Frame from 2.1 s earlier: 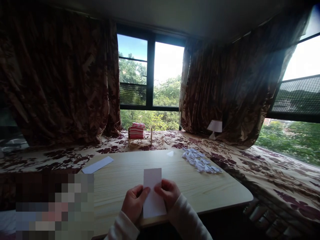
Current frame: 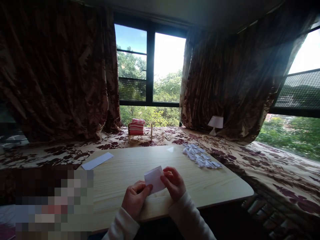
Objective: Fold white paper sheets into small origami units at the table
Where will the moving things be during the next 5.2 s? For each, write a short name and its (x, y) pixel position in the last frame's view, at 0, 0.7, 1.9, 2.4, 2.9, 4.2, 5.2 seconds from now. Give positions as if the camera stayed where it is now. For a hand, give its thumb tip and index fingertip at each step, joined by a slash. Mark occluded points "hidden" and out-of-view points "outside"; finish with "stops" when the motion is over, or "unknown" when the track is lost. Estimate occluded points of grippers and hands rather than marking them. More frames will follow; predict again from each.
white paper sheet: (154, 180) (154, 187) (158, 192) (159, 193) (158, 193) (160, 194) (158, 191)
left hand: (152, 185)/(153, 194) (150, 186)/(149, 175) (154, 190)/(154, 197) (153, 190)/(153, 197) (154, 190)/(155, 196) (154, 189)/(155, 199) (153, 190)/(153, 197)
right hand: (162, 177)/(164, 173) (159, 180)/(158, 182) stops

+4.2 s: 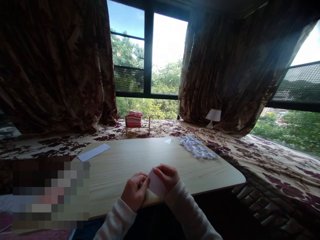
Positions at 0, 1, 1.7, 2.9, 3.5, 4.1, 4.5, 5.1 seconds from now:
white paper sheet: (156, 183) (155, 180) (154, 176) (156, 178) (149, 163) (150, 163) (147, 161) (152, 166)
left hand: (150, 178)/(151, 187) (149, 179)/(149, 186) (149, 178)/(147, 171) (149, 178)/(148, 188) (143, 171)/(145, 174) (144, 171)/(145, 175) (142, 170)/(144, 173) (147, 172)/(148, 176)
right hand: (154, 170)/(155, 174) (155, 169)/(155, 173) (157, 167)/(157, 170) (161, 163)/(159, 166) (148, 172)/(149, 167) (146, 172)/(146, 172) (148, 169)/(150, 175) (154, 168)/(152, 170)

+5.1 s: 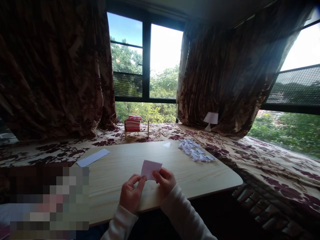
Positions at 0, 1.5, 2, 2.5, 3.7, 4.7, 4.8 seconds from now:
white paper sheet: (151, 170) (149, 179) (149, 181) (151, 178) (146, 173) (149, 179) (149, 179)
left hand: (146, 177)/(147, 181) (142, 174)/(146, 187) (145, 175)/(146, 186) (148, 177)/(150, 186) (152, 179)/(154, 177) (144, 178)/(144, 178) (144, 178)/(144, 178)
right hand: (153, 172)/(152, 175) (153, 179)/(149, 179) (154, 181)/(153, 184) (153, 176)/(152, 174) (152, 175)/(152, 173) (153, 177)/(152, 175) (153, 177)/(151, 175)

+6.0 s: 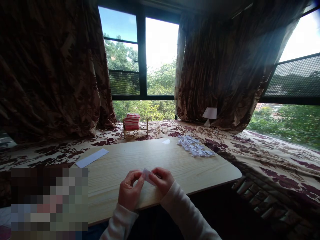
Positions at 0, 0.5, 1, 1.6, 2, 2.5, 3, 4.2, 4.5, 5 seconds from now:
white paper sheet: (147, 175) (147, 173) (148, 175) (147, 177) (146, 176) (147, 172) (146, 172) (145, 169) (145, 170) (145, 171)
left hand: (145, 176)/(144, 175) (150, 179)/(150, 179) (145, 176)/(145, 185) (147, 179)/(147, 186) (146, 178)/(146, 186) (147, 177)/(149, 180) (148, 177)/(150, 178) (144, 173)/(147, 175) (145, 174)/(146, 177) (145, 174)/(144, 170)
right hand: (148, 175)/(150, 180) (150, 174)/(150, 178) (149, 174)/(151, 179) (149, 176)/(151, 181) (151, 172)/(153, 177) (148, 174)/(149, 178) (150, 172)/(151, 177) (149, 167)/(151, 175) (147, 170)/(149, 174) (145, 173)/(148, 176)

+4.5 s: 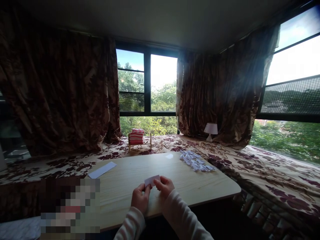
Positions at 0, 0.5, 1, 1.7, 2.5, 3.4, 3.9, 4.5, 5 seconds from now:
white paper sheet: (152, 181) (152, 182) (152, 183) (152, 183) (153, 188) (153, 183) (154, 183) (152, 184) (152, 186)
left hand: (152, 183)/(153, 187) (152, 185)/(151, 181) unknown

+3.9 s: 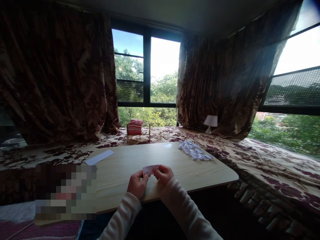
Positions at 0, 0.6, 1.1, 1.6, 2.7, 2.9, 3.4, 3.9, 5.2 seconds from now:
left hand: (150, 173)/(150, 178) (148, 171)/(149, 177) (145, 169)/(146, 175) (148, 172)/(148, 179) (146, 173)/(144, 182) (146, 173)/(144, 182) (146, 173)/(146, 180) (146, 173)/(146, 180) (143, 170)/(147, 182)
right hand: (152, 170)/(154, 174) (153, 167)/(155, 175) (151, 169)/(154, 176) (152, 169)/(153, 172) (157, 174)/(155, 167) (157, 173)/(156, 167) (157, 174)/(155, 173) (157, 175)/(155, 171) (155, 177)/(153, 177)

